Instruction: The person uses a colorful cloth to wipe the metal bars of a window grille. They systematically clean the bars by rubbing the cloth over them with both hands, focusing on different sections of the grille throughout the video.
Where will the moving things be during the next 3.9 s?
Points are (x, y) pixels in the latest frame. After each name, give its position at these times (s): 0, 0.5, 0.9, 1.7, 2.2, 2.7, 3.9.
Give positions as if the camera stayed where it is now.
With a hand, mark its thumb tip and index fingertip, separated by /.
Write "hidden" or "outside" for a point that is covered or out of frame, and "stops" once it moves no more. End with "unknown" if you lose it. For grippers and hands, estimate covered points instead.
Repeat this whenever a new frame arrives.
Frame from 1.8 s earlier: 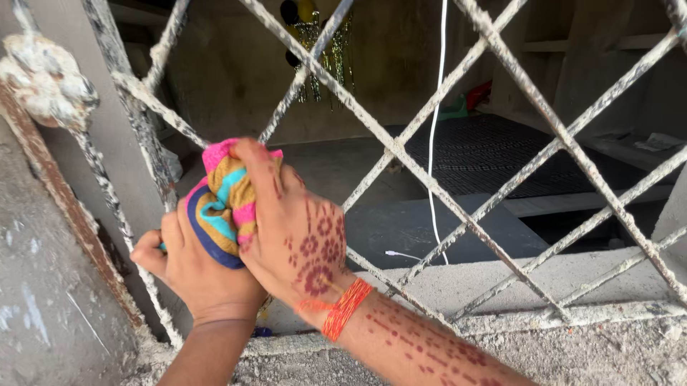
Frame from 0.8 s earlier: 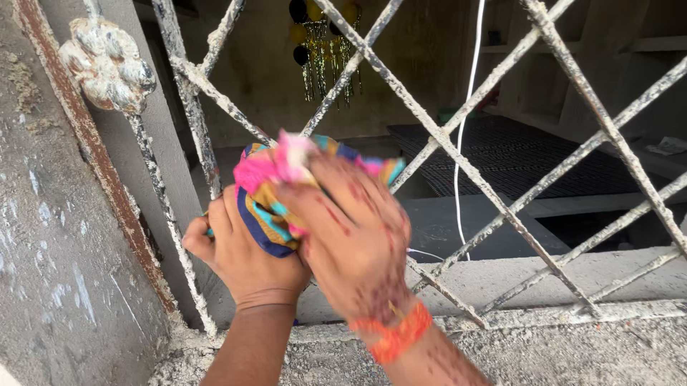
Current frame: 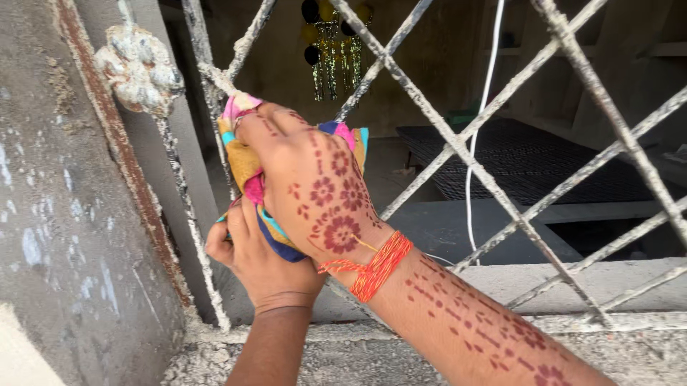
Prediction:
colorful striped cloth: (255, 177) (261, 179) (259, 187) (295, 212) (368, 158) (407, 106) (381, 100)
left hand: (319, 217)/(279, 188) (322, 223)/(280, 196) (317, 224)/(276, 195) (323, 221)/(264, 188) (354, 192)/(304, 122) (408, 102)/(361, 58) (365, 110)/(351, 80)
right hand: (262, 162)/(249, 128) (272, 193)/(263, 142) (276, 195)/(268, 154) (359, 250)/(343, 228) (416, 197)/(449, 157) (436, 149)/(451, 117) (390, 124)/(412, 73)

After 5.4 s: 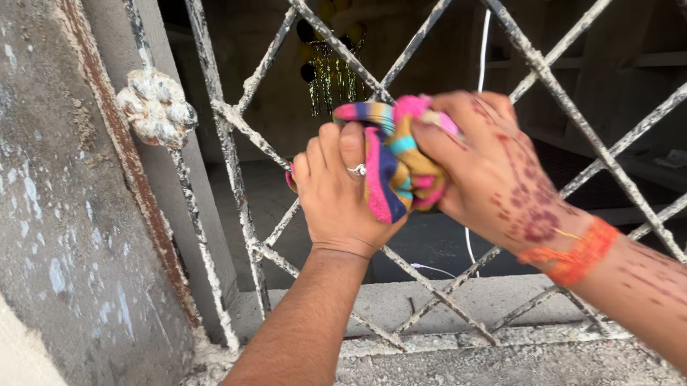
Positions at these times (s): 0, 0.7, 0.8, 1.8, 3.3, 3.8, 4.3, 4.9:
colorful striped cloth: (399, 157) (392, 155) (369, 140) (463, 218) (451, 208) (461, 227) (470, 230) (474, 225)
left hand: (407, 179)/(361, 129) (388, 201)/(355, 123) (395, 192)/(352, 122) (426, 250)/(409, 196) (439, 230)/(406, 183) (469, 282)/(453, 249) (484, 292)/(472, 264) (475, 289)/(455, 246)
right hand: (426, 181)/(413, 131) (418, 168)/(400, 125) (381, 118)/(374, 92) (507, 206)/(531, 164) (469, 222)/(498, 178) (479, 226)/(494, 181) (484, 227)/(494, 196) (491, 254)/(487, 222)

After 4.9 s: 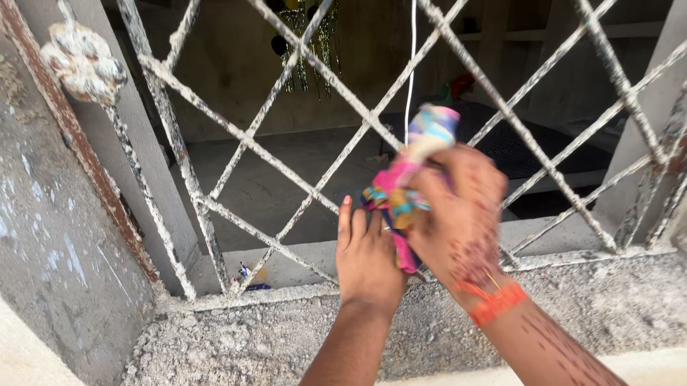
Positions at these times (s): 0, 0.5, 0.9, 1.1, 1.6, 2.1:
colorful striped cloth: (404, 188) (430, 181) outside (418, 15) (441, 61) (433, 100)
left hand: (408, 246)/(392, 210) (416, 192)/(403, 185) (418, 33)/outside (424, 131)/(402, 73) (470, 129)/(424, 95) (487, 182)/(441, 170)
right hand: (414, 212)/(408, 182) (480, 197)/(458, 173) outside (486, 62)/outside (493, 108)/(449, 73) (459, 135)/(433, 104)

